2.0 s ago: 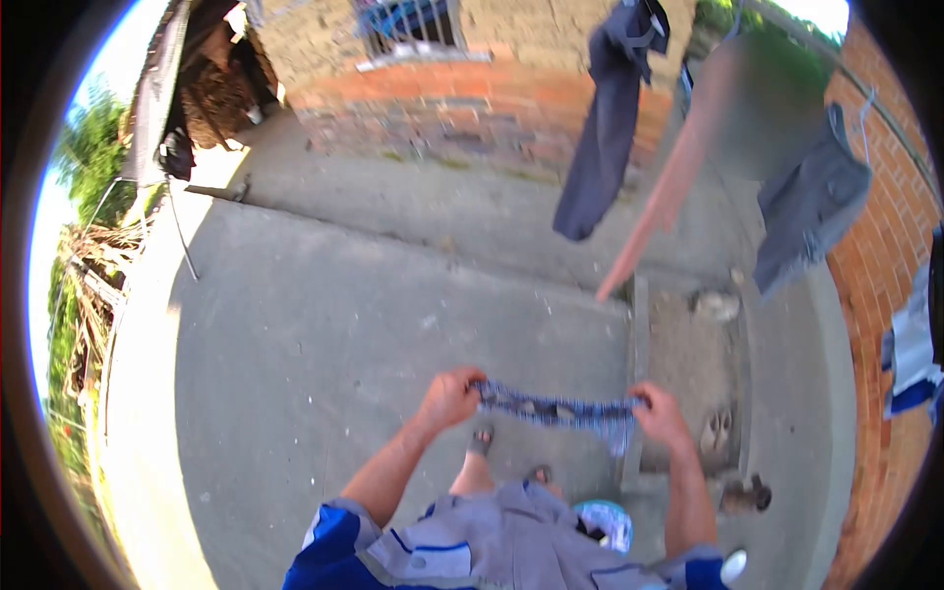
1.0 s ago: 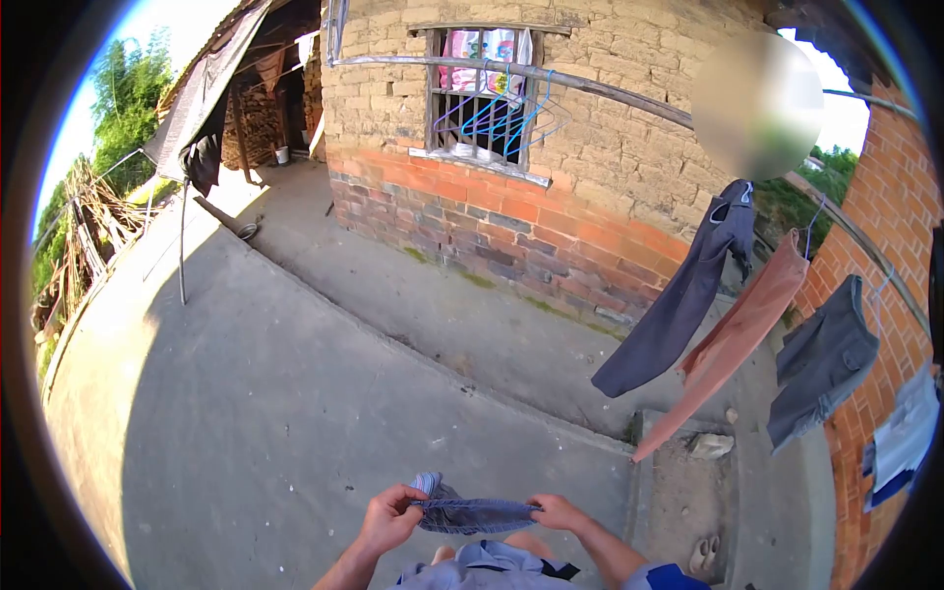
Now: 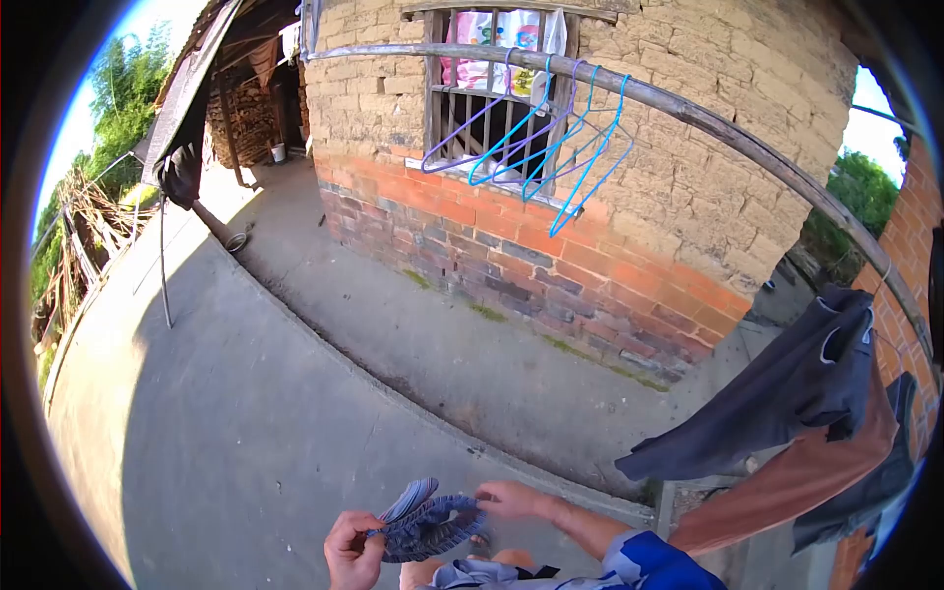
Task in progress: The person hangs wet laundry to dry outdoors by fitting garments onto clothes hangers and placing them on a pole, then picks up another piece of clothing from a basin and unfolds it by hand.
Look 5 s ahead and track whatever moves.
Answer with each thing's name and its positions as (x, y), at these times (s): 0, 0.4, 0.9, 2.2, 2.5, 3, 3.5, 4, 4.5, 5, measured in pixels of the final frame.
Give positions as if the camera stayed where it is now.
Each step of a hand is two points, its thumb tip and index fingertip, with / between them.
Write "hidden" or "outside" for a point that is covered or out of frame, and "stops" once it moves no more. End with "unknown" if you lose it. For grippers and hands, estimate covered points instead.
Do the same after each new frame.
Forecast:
blue striped shorts: (428, 525) (374, 460) (317, 414) (335, 418) (374, 437) (452, 514) outside outside outside outside
turquoise clothes hanger: (558, 147) (558, 147) (558, 145) (473, 385) (478, 464) outside outside outside outside outside
left hand: (376, 531)/(380, 528) (346, 451)/(349, 444) (305, 403)/(306, 395) (322, 413)/(324, 404) (357, 425)/(362, 419) (441, 483)/(450, 480) (518, 565)/(528, 562) outside/(546, 588) (521, 545)/(534, 538) (529, 576)/(536, 575)
right hand: (479, 506)/(476, 499) (457, 394)/(456, 388) (513, 166)/(533, 157) (449, 379)/(474, 362) (486, 455)/(481, 446) outside outside outside outside outside

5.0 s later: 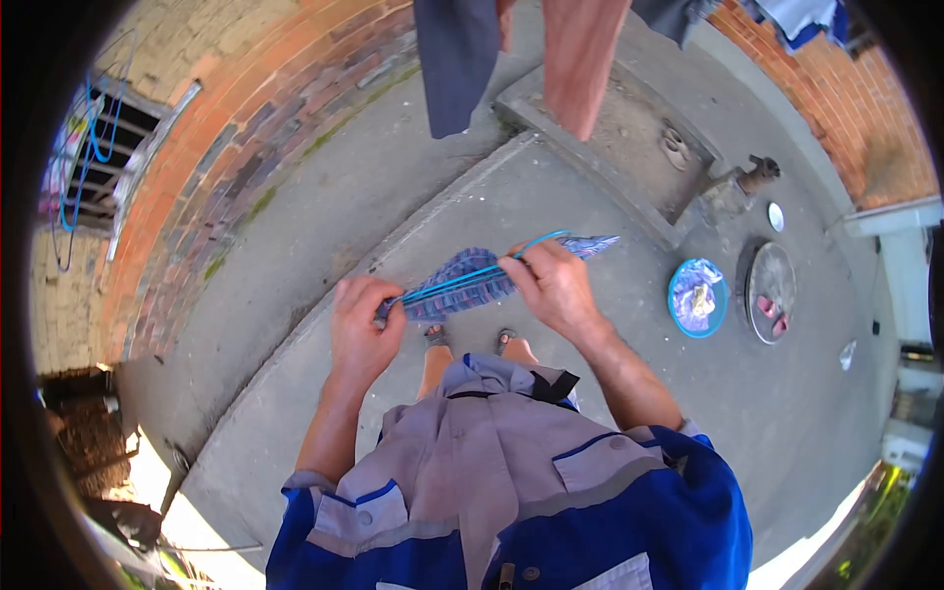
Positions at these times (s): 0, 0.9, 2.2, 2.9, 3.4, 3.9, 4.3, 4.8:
blue striped shorts: (469, 283) (492, 246) (569, 250) (701, 215) (747, 114) (772, 27) outside outside
turquoise clothes hanger: (479, 271) (415, 238) (643, 207) (722, 182) (795, 96) hidden hidden hidden
left hand: (395, 298)/(393, 290) (327, 299)/(324, 296) (529, 255)/(522, 218) (658, 232)/(660, 213) (595, 137)/(593, 132) (591, 113)/(583, 111) (643, 102)/(632, 102) (655, 97)/(643, 98)
right hand: (507, 263)/(519, 260) (620, 209)/(615, 203) (643, 195)/(628, 201) (721, 180)/(714, 173) (793, 92)/(787, 88) outside unknown

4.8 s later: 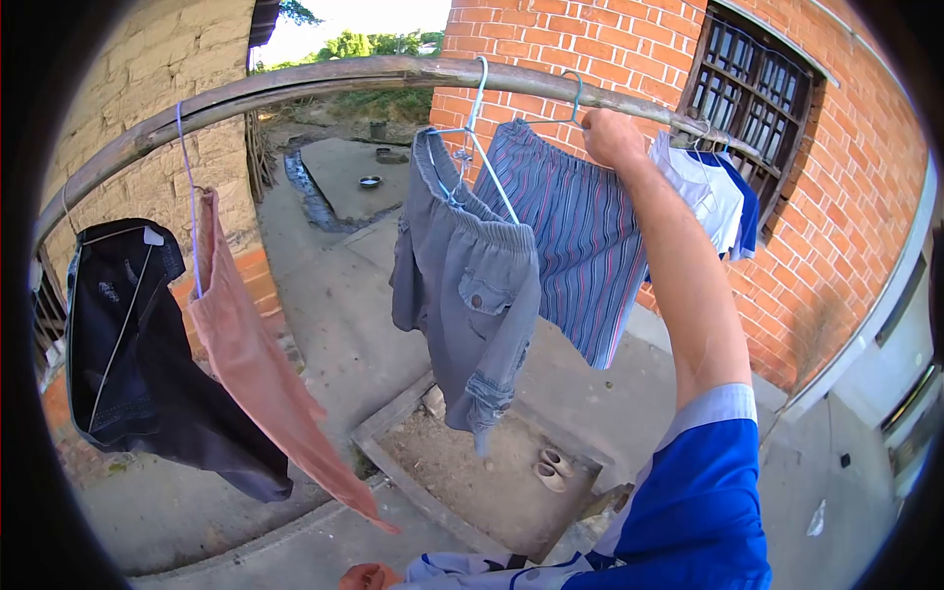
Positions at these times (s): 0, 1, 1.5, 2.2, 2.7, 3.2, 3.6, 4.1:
blue striped shorts: (578, 243) (560, 320) stops
left hand: (382, 573)/(376, 567) (352, 568)/(353, 563) outside outside outside outside outside unknown
right hand: (593, 130)/(589, 129) outside outside outside outside outside outside unknown

